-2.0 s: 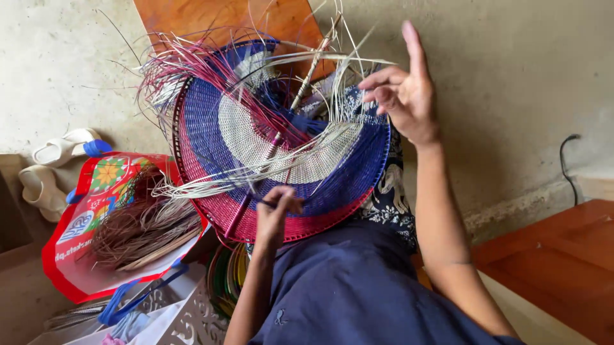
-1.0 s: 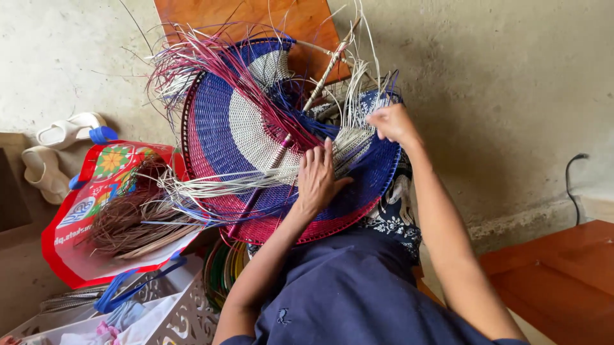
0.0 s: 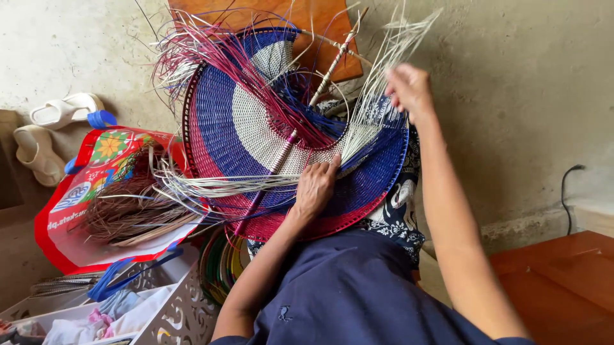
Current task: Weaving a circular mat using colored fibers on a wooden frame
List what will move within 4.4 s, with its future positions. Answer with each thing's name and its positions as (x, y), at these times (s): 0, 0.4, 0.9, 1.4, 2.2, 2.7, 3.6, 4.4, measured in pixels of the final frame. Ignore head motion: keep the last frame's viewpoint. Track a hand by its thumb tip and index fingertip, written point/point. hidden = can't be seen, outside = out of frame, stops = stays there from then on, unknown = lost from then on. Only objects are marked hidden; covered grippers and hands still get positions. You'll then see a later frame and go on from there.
round woven mat on wooden frame: (296, 134) (295, 133) (302, 132) (298, 135) (296, 129) (297, 128) (310, 133) (300, 136)
blue fiber strand: hidden hidden hidden hidden (412, 134) (416, 142) (427, 140) hidden
left hand: (333, 171)/(337, 152) (319, 185)/(313, 169) (341, 136)/(339, 115) (394, 134)/(405, 131) (396, 139)/(405, 135) (398, 139)/(405, 137) (418, 133)/(412, 135) (411, 147)/(412, 148)
right hand: (390, 68)/(390, 71) (359, 115)/(354, 107) (333, 167)/(328, 155) (418, 146)/(420, 137) (411, 136)/(412, 134) (416, 140)/(416, 141) (454, 137)/(454, 135) unknown

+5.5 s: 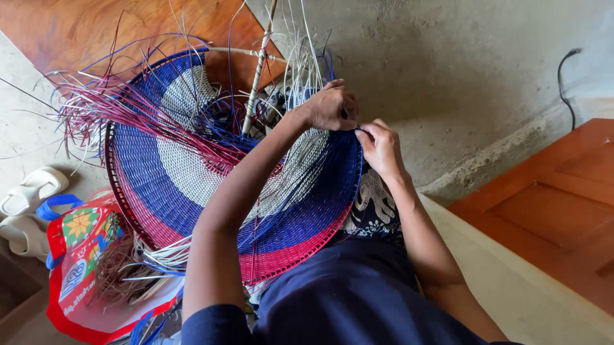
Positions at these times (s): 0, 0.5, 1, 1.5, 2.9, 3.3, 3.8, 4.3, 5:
blue fiber strand: (357, 127) (416, 100) (354, 122) (357, 124) (356, 122) (386, 95) (369, 104) (354, 114) (300, 118)
left hand: (356, 128)/(350, 123) (358, 120)/(357, 119) (354, 119)/(347, 109) (355, 121)/(350, 117) (354, 121)/(347, 119) (360, 117)/(360, 113) (362, 110)/(353, 103) (355, 117)/(343, 113) (253, 129)/(250, 128)
right hand: (356, 133)/(358, 127) (589, 65)/(585, 46) (356, 132)/(352, 122) (354, 128)/(355, 123) (357, 129)/(355, 120) (421, 79)/(415, 79) (351, 131)/(349, 121) (357, 125)/(354, 115) (353, 120)/(351, 104)

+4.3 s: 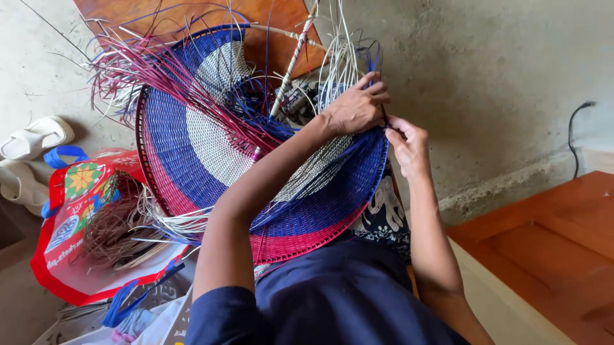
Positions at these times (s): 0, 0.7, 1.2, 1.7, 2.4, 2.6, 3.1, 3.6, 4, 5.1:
blue fiber strand: (385, 118) (332, 112) (276, 115) (277, 108) (312, 117) (315, 125) (319, 122) (330, 120) (333, 123) hidden
left hand: (386, 120)/(374, 115) (284, 113)/(280, 112) (229, 112)/(230, 113) unknown
right hand: (385, 129)/(384, 119) (383, 124)/(384, 107) (307, 112)/(305, 111) (316, 105)/(314, 110) (320, 106)/(320, 105) (321, 114)/(328, 111) (312, 102)/(318, 106) (348, 74)/(346, 69) (382, 119)/(382, 107) (371, 109)/(376, 91)

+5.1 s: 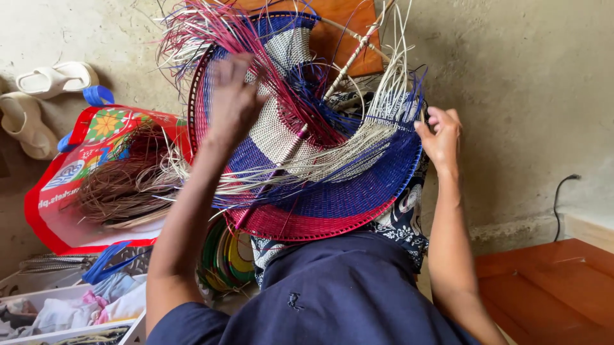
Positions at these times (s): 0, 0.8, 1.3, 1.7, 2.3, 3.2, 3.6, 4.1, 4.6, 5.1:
round woven mat on wooden frame: (306, 126) (307, 124) (308, 122) (312, 123) (313, 125) (304, 127) (314, 127) (343, 126) stops
left hand: (266, 90)/(266, 68) (316, 125)/(308, 118) (309, 123)/(311, 111) (319, 127)/(304, 124) (302, 115)/(299, 118) (295, 118)/(292, 117) (304, 116)/(299, 114) (343, 119)/(339, 118) (338, 113)/(335, 115) (332, 110)/(334, 114)
right hand: (417, 125)/(427, 111) (341, 111)/(339, 107) (339, 111)/(338, 107) (334, 107)/(334, 108) (308, 115)/(310, 113) (393, 134)/(402, 123) (424, 147)/(424, 140) (461, 119)/(458, 110) (393, 111)/(386, 114) (362, 125)/(355, 116)

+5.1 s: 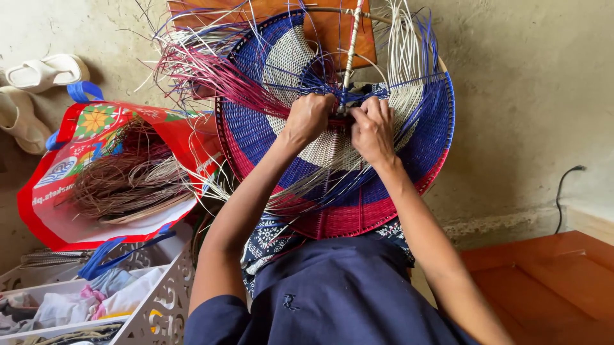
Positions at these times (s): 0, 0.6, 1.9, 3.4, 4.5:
right hand: (360, 120)/(352, 111) (356, 124)/(342, 109) (349, 111)/(343, 109) (352, 111)/(344, 103) (347, 111)/(344, 104)

